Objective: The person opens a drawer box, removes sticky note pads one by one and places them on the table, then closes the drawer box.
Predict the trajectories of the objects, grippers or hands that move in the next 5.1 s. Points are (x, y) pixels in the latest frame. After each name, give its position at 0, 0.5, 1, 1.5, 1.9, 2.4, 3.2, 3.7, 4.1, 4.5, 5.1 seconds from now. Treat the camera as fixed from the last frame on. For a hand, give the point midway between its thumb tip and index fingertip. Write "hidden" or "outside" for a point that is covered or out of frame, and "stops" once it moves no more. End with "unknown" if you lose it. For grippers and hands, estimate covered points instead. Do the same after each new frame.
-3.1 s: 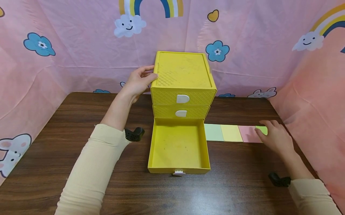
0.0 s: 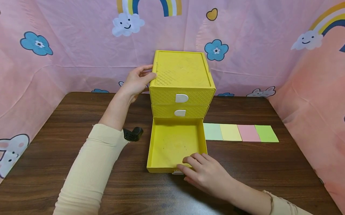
yellow plastic drawer: (178, 146) (178, 146) (178, 146) (178, 146) (178, 146) (178, 146) (179, 145) (179, 141) (179, 138) (179, 135) (178, 131)
right hand: (175, 170) (171, 173) (172, 172) (173, 173) (173, 172) (173, 171) (175, 168) (177, 161) (176, 156) (175, 150) (173, 142)

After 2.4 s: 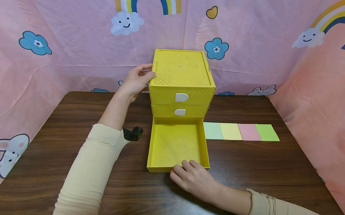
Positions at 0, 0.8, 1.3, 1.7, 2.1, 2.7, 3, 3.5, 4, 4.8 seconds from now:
yellow plastic drawer: (178, 146) (179, 144) (179, 141) (179, 138) (179, 135) (178, 131) (178, 127) (177, 125) (176, 123) hidden
right hand: (174, 171) (175, 168) (177, 161) (177, 155) (175, 150) (173, 141) (171, 137) (172, 130) (172, 126) unknown

